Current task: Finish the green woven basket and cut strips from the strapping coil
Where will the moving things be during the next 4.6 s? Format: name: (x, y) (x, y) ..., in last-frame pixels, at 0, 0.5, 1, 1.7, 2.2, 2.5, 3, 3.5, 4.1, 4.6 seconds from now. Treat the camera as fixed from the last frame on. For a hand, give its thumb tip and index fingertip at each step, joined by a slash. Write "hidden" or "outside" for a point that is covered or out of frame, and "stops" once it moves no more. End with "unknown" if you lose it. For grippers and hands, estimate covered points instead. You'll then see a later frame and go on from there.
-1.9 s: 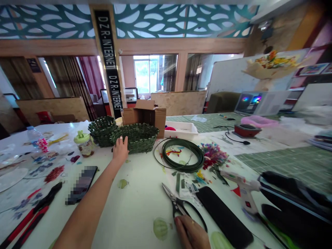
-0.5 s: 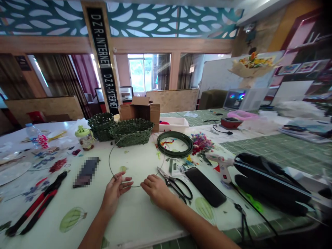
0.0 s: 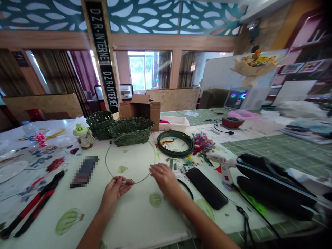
green strapping coil: (175, 144) (175, 143) (176, 143) (176, 143) (176, 143) (175, 143) (175, 143) (175, 142) (177, 141) (146, 127)
thin curved green strip: (111, 174) (124, 184) (76, 161) (39, 176) (51, 170) (57, 158) (68, 138) hidden hidden hidden
left hand: (124, 176)/(124, 179) (124, 175)/(124, 179) (89, 157)/(91, 159) (56, 168)/(56, 168) (60, 156)/(64, 156) unknown
right hand: (154, 171)/(150, 169) (168, 153)/(170, 150) (169, 153)/(169, 152) (169, 153)/(169, 151) (169, 154)/(169, 152) (169, 155)/(170, 152) (168, 154)/(170, 152) (169, 154)/(169, 151) (170, 149)/(171, 150) (149, 151)/(148, 151)

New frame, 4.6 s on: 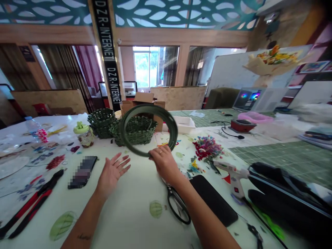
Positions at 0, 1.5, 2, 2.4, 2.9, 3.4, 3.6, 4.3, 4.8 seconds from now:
green strapping coil: (148, 130) (127, 174) (125, 180) (127, 181) (128, 186) (123, 177) (122, 177) (123, 178) (124, 179)
black smartphone: (214, 199) (214, 199) (214, 199) (214, 199) (214, 199) (214, 199) (207, 198) (217, 206) (202, 208)
left hand: (109, 158)/(122, 154) (105, 167)/(104, 164) (107, 169)/(105, 169) (108, 169)/(106, 168) (109, 170)/(109, 165) (103, 170)/(102, 167) (104, 170)/(103, 169) (104, 172)/(103, 171) (106, 173)/(105, 172)
right hand: (151, 157)/(149, 157) (151, 149)/(147, 159) (149, 146)/(145, 145) (142, 149)/(138, 144) (139, 150)/(137, 151) (183, 162)/(184, 158) (198, 190)/(200, 183) (212, 198)/(225, 192) (190, 188)/(183, 175)

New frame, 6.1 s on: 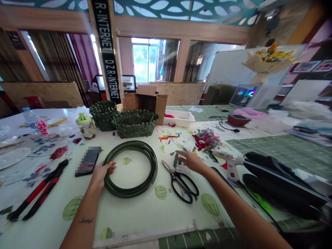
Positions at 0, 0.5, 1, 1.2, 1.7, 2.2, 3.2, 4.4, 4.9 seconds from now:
black-handled scissors: (181, 182) (181, 182) (181, 182) (181, 182) (181, 182) (181, 182) (181, 182) (180, 186) (187, 177)
green strapping coil: (130, 169) (131, 168) (132, 169) (131, 169) (131, 169) (131, 169) (131, 169) (139, 167) (139, 167)
green strapping offcuts: (178, 160) (177, 145) (180, 144) stops
small pale plastic piece: hidden hidden hidden hidden (187, 145) (186, 146) (192, 135) hidden hidden
left hand: (113, 163)/(112, 162) (113, 162)/(113, 162) (113, 162)/(113, 161) (113, 162)/(113, 161) (113, 163)/(113, 162) (113, 163)/(113, 162) (113, 163)/(113, 162) (119, 158)/(120, 157) (100, 153)/(106, 148)
right hand: (180, 157)/(177, 152) (173, 149)/(174, 149) (168, 153)/(170, 145) (159, 154)/(158, 147) (184, 142)/(185, 141) (184, 151)/(184, 149) (187, 134)/(187, 133) (182, 189)/(182, 181) (181, 170)/(176, 165)

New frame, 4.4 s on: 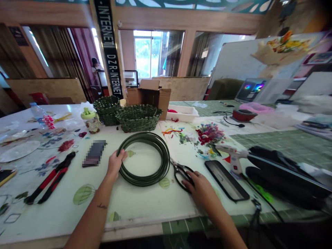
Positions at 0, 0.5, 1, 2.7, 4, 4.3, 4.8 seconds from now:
black-handled scissors: (184, 175) (192, 164) stops
green strapping coil: (143, 159) (144, 159) (144, 158) (140, 159) (158, 143) (159, 146) (158, 146)
left hand: (124, 150)/(125, 150) (106, 145)/(112, 141) (101, 150)/(106, 144) (115, 147)/(106, 142) (73, 152)/(77, 154) (89, 146)/(94, 146) (96, 145)/(101, 142)
right hand: (185, 181)/(185, 173) (184, 162)/(179, 157) (174, 157)/(174, 152) (148, 123)/(143, 115) (157, 160)/(160, 158) (158, 163)/(158, 154) (191, 166)/(195, 167)

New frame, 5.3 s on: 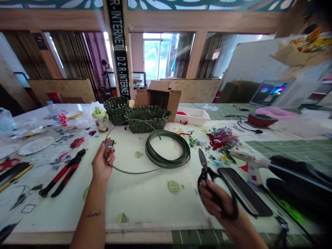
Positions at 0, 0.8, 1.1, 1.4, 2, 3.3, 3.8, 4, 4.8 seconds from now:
black-handled scissors: (214, 187) (171, 191) (167, 189) (164, 189) (164, 191) (215, 184) stops
left hand: (104, 144)/(110, 139) (102, 145)/(108, 139) (102, 145)/(108, 139) (102, 145)/(109, 139) (103, 145)/(109, 139) (104, 146)/(109, 144) (103, 146)/(107, 147) stops
right hand: (206, 181)/(203, 189) (167, 168)/(165, 202) (165, 165)/(160, 200) (163, 165)/(159, 199) (155, 174)/(162, 196) (185, 174)/(180, 172) (158, 166)/(157, 167) (156, 165)/(154, 161) (169, 169)/(167, 169)

